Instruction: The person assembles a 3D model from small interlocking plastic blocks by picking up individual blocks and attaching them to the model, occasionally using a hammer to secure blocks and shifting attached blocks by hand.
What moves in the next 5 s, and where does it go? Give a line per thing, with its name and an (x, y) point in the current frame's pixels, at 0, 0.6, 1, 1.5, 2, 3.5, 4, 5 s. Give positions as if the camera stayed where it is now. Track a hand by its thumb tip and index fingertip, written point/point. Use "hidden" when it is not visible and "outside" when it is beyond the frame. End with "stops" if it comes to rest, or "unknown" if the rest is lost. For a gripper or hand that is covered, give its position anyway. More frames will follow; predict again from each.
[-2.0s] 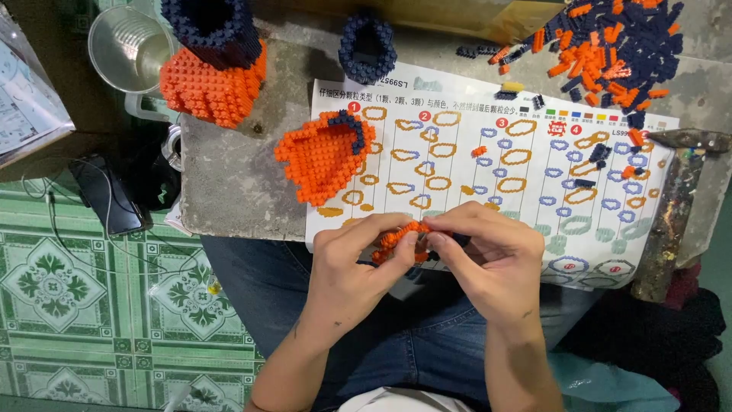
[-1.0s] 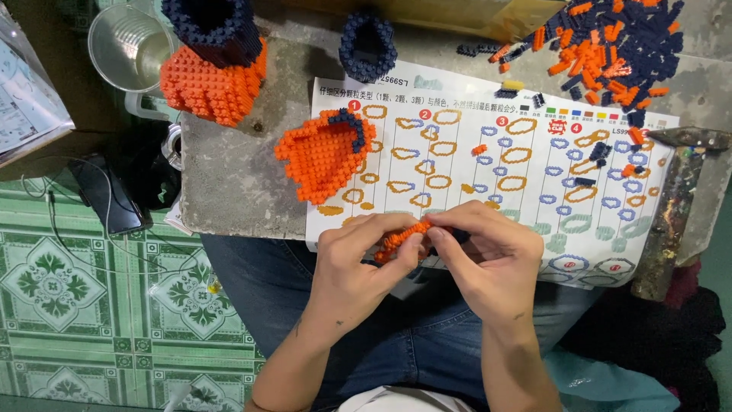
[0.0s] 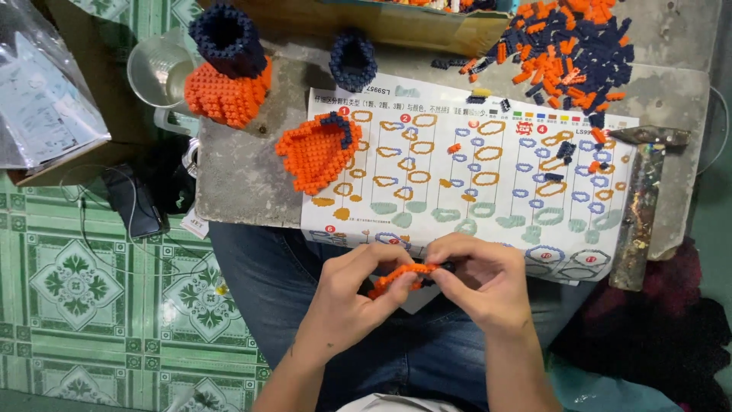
orange and navy block ring: (405, 276) (386, 256) (392, 252) (473, 246) (465, 241) (433, 222) (373, 183) (389, 189)
hollow orange block model with navy patch: (318, 151) (318, 151) (318, 151) (319, 152) (337, 161) (369, 179) (370, 190) (387, 190)
left hand: (411, 282)/(407, 264) (366, 257)/(363, 242) (370, 258)/(365, 242) (334, 184)/(285, 129) (362, 199)/(309, 137) (345, 191)/(358, 151) (359, 199)/(366, 159) (375, 219)/(362, 153)
right hand: (434, 280)/(435, 263) (424, 257)/(426, 228) (428, 250)/(425, 231) (507, 242)/(508, 219) (500, 232)/(500, 212) (478, 198)/(477, 190) (418, 169)/(417, 155) (434, 188)/(434, 153)

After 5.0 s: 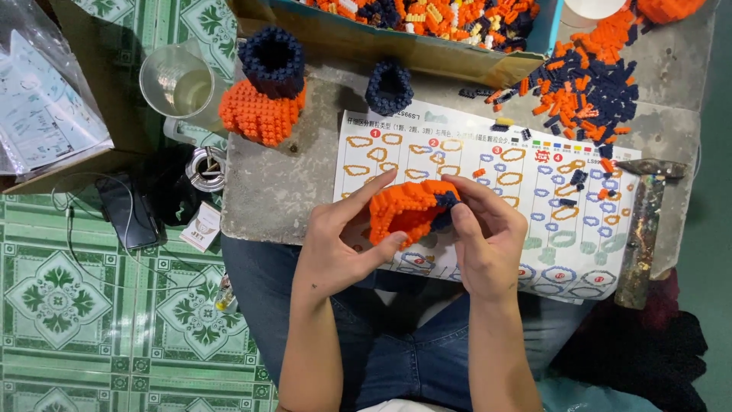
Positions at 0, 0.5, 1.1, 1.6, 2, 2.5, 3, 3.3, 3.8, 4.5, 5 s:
orange and navy block ring: (412, 209) (412, 207) (427, 218) (438, 236) (435, 257) hidden hidden hidden hidden hidden hidden
hollow orange block model with navy patch: (412, 211) (410, 208) (425, 216) (436, 232) (433, 250) (430, 267) (437, 279) (434, 276) (428, 289) (438, 296) (438, 288)
left hand: (400, 238)/(389, 175) (393, 229)/(389, 177) (415, 242)/(405, 193) (429, 258)/(423, 209) (444, 267)/(435, 235) (445, 280)/(441, 254) (444, 303)/(438, 268) (444, 298)/(433, 269) (425, 311)/(418, 270) (418, 307)/(427, 267) (419, 323)/(427, 247)
right hand: (455, 209)/(452, 176) (460, 210)/(455, 176) (477, 223)/(470, 185) (486, 246)/(483, 201) (465, 266)/(473, 233) (446, 279)/(459, 252) (442, 304)/(468, 266) (437, 301)/(463, 266) (430, 310)/(459, 285) (429, 311)/(458, 273) (416, 307)/(443, 262)

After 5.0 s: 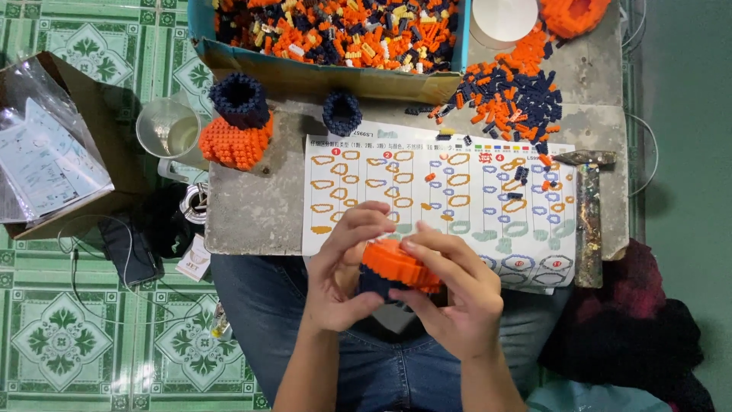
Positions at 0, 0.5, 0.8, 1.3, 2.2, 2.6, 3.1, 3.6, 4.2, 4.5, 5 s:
hollow orange block model with navy patch: (399, 268) (399, 277) (405, 281) (400, 275) (392, 273) (395, 270) (367, 230) (363, 209) (367, 231) (384, 233) (398, 250)
small orange block: (430, 176) (430, 176) (430, 176) (430, 176) (430, 176) (430, 176) (430, 176) (434, 184) (423, 224) (431, 236) (439, 254)
left hand: (387, 301)/(385, 233) (396, 301)/(391, 259) (406, 310)/(397, 263) (416, 297)/(398, 260) (378, 294)/(369, 251) (380, 289)/(373, 249) (364, 228)/(353, 204) (362, 199)/(347, 183) (370, 237)/(351, 206) (400, 236)/(395, 208) (419, 268)/(405, 222)
right hand: (388, 292)/(405, 248) (393, 290)/(406, 257) (401, 305)/(415, 262) (406, 285)/(410, 258) (397, 307)/(421, 256) (399, 301)/(414, 265) (453, 215)/(457, 192) (433, 188)/(430, 185) (424, 227)/(421, 217) (433, 238)/(433, 228) (433, 270)/(442, 254)

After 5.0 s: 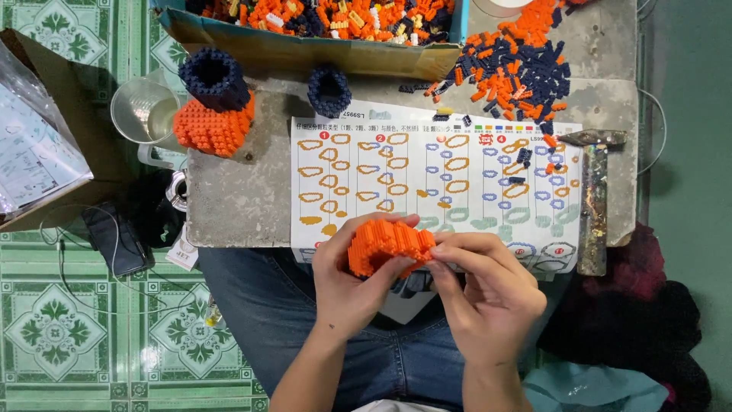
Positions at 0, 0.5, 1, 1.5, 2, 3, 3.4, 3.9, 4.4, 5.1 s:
hollow orange block model with navy patch: (389, 247) (389, 255) (391, 254) (391, 257) (389, 280) (385, 209) (381, 202) (375, 202) (380, 198) (382, 198)
worn metal hammer: (594, 193) (594, 193) (594, 193) (594, 193) (594, 193) (594, 193) (596, 182) (431, 228) (452, 223) (433, 208)
left hand: (412, 266)/(396, 218) (416, 269)/(392, 222) (417, 267)/(392, 220) (417, 273)/(394, 227) (411, 289)/(400, 256) (380, 207)/(375, 174) (397, 226)/(374, 166) (401, 226)/(374, 167) (401, 225)/(370, 165) (405, 229)/(366, 164)
right hand: (426, 268)/(435, 253) (428, 269)/(436, 249) (427, 264)/(437, 251) (426, 274)/(451, 248) (423, 300)/(430, 264) (553, 221)/(595, 185) (613, 236)/(624, 191) (468, 279)/(462, 245) (484, 277)/(481, 244) (468, 263)/(461, 224)

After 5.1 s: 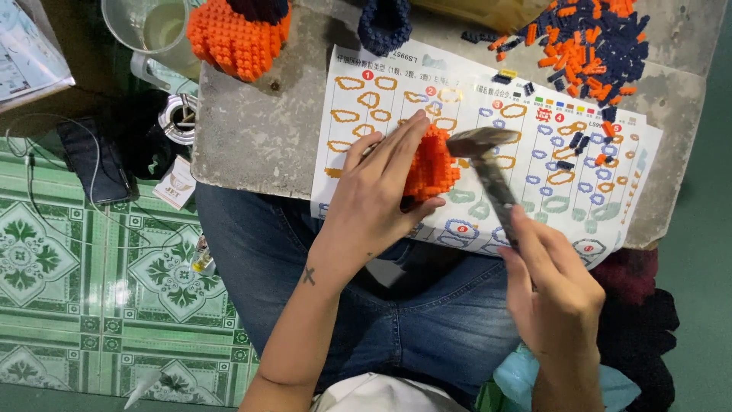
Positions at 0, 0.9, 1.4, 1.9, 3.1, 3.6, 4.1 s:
hollow orange block model with navy patch: (429, 165) (430, 166) (429, 163) (429, 162) (424, 159) (431, 151) (436, 134)
worn metal hammer: (496, 187) (476, 171) (490, 176) (496, 175) (448, 192) (437, 212) (557, 214)
left hand: (446, 204)/(421, 121) (446, 203)/(416, 124) (441, 202)/(415, 122) (447, 207)/(410, 115) (419, 205)/(402, 135) (416, 205)/(404, 133) (420, 176)/(419, 102)
right hand: (506, 252)/(515, 209) (500, 236)/(506, 191) (511, 239)/(521, 194) (508, 238)/(522, 195) (482, 246)/(485, 205) (478, 266)/(475, 227) (516, 252)/(543, 220)

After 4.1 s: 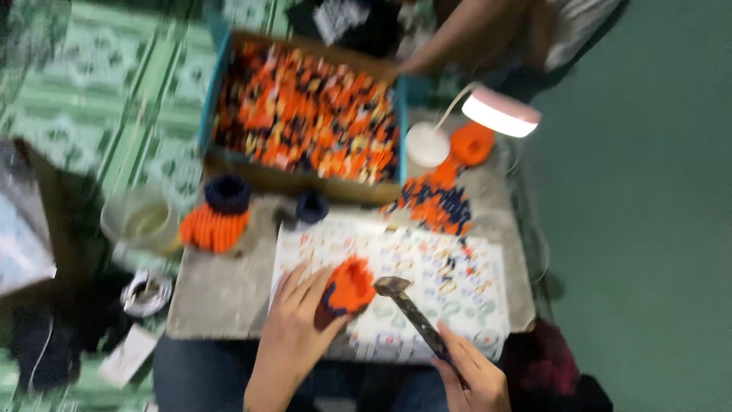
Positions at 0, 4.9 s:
hollow orange block model with navy patch: (348, 287) (342, 314)
worn metal hammer: (417, 319) (461, 317)

